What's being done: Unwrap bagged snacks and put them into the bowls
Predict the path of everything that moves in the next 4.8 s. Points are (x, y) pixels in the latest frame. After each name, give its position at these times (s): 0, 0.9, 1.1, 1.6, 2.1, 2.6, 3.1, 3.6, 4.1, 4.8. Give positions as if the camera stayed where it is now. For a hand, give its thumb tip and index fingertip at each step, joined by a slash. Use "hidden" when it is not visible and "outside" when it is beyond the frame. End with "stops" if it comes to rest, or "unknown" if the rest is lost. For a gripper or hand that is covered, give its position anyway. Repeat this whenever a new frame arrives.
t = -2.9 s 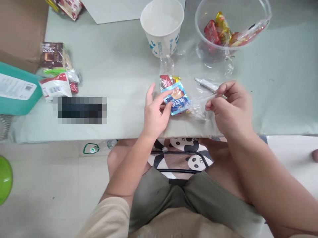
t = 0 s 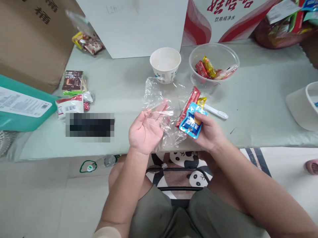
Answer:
bunch of blue, red and yellow snack packets: (192, 117) (205, 73) (209, 62) stops
clear plastic wrap: (164, 111) (180, 118) (179, 119) (171, 116) (161, 113) (175, 113) (184, 116) (184, 118) (217, 112) (189, 116)
left hand: (146, 107)/(164, 110) (151, 108)/(152, 113) (150, 109)/(152, 113) (148, 111)/(147, 116) unknown

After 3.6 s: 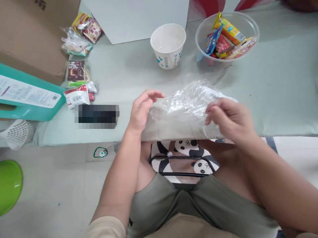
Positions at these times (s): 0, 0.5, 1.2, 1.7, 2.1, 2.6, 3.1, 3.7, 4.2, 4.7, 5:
clear plastic wrap: (186, 104) (224, 98) (192, 102) (186, 106) (190, 96) (188, 97) (180, 109) (180, 113) (174, 121) (188, 118) (190, 122)
left hand: (155, 100)/(163, 97) (175, 100)/(173, 101) (142, 82)/(144, 97) (131, 76)/(137, 93) (135, 75)/(139, 87) (133, 94)/(136, 105) (143, 112)/(139, 108) (178, 121)/(177, 121) (171, 108)/(172, 117) (175, 109)/(178, 120) (179, 111)/(180, 119)
right hand: (208, 108)/(208, 116) (259, 91)/(256, 103) (221, 100)/(226, 94) (221, 92)/(219, 103) (245, 70)/(245, 75) (221, 101)/(216, 117) (213, 113)/(221, 94) (194, 124)/(192, 122) (193, 136)/(187, 101) (197, 103)/(194, 110) (191, 114)/(194, 107)

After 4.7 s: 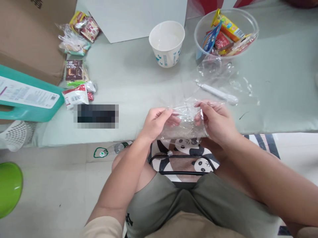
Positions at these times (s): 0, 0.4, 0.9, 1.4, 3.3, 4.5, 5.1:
clear plastic wrap: (188, 116) (190, 120) (188, 128) (191, 124) (184, 109) (177, 115) (175, 117)
left hand: (175, 107)/(178, 117) (178, 109)/(180, 117) (174, 104)/(175, 103) (177, 108)/(176, 108) unknown
right hand: (197, 100)/(194, 108) (191, 112)/(194, 105) (196, 111)/(191, 107) (203, 103)/(194, 116) (200, 115)/(191, 115) (193, 117)/(185, 120) (191, 118)/(184, 120)

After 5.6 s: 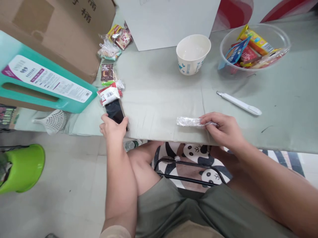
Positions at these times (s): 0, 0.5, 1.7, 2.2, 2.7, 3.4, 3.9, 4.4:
clear plastic wrap: (192, 122) (195, 115) (196, 118) (192, 117) (191, 114) (196, 111) (208, 113) (216, 105)
left hand: (126, 121)/(106, 117) (182, 105)/(179, 100) (185, 113)/(191, 112) (194, 118)/(197, 110) (193, 114)/(192, 108) (200, 111)/(193, 106) (212, 106)/(206, 109) (215, 100)/(210, 100)
right hand: (208, 125)/(200, 126) (208, 118)/(203, 117) (184, 118)/(186, 124) (189, 118)/(187, 124) (186, 118)/(185, 116) (196, 110)/(195, 107) (206, 112)/(209, 109) (216, 102)/(215, 102)

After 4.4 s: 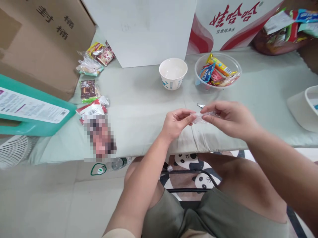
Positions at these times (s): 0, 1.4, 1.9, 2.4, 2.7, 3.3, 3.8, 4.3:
clear plastic wrap: (200, 117) (201, 68) stops
plastic-wrapped red and white snack bundle: (91, 111) (91, 111) (95, 112) (137, 92) (181, 112) (185, 111) (178, 110) (180, 110)
white utility knife: (204, 107) (204, 107) (204, 107) (204, 107) (204, 107) (213, 113) (205, 124) (192, 129)
left hand: (199, 116)/(195, 115) (134, 108)/(137, 114) (130, 114)/(129, 121) (135, 113)/(136, 117) (171, 115)/(172, 110) (192, 118)/(173, 98) (182, 116)/(164, 98) (184, 117)/(168, 99)
right hand: (200, 117)/(199, 116) (113, 107)/(106, 106) (98, 120)/(89, 108) (139, 95)/(139, 92) (188, 115)/(181, 115) (212, 117)/(211, 113) (202, 121)/(198, 124) (187, 123)/(185, 128)

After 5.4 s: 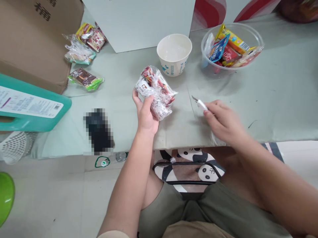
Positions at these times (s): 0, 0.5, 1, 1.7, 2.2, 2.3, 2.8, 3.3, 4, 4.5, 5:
plastic-wrapped red and white snack bundle: (156, 93) (192, 103) (194, 103) (178, 96) (188, 107) (189, 109) (181, 109) (179, 108) (187, 108) (185, 108) (191, 111)
white utility knife: (205, 108) (231, 103) stops
left hand: (154, 94)/(139, 83) (189, 107)/(179, 94) (189, 106)/(180, 96) (166, 91)/(158, 88) (180, 103)/(174, 92) (182, 104)/(177, 93) (170, 101)/(165, 99) (158, 101)/(158, 106) (166, 93)/(167, 101) (167, 95)/(163, 103) (170, 95)/(168, 103)
right hand: (204, 112)/(197, 112) (206, 109)/(204, 101) (205, 109)/(204, 111) (227, 101)/(227, 100) (197, 116)/(199, 112) (197, 114)/(198, 115) (207, 102)/(210, 109) (211, 102)/(213, 98) (181, 112)/(191, 91) (185, 120)/(190, 92) (183, 115)/(193, 91)

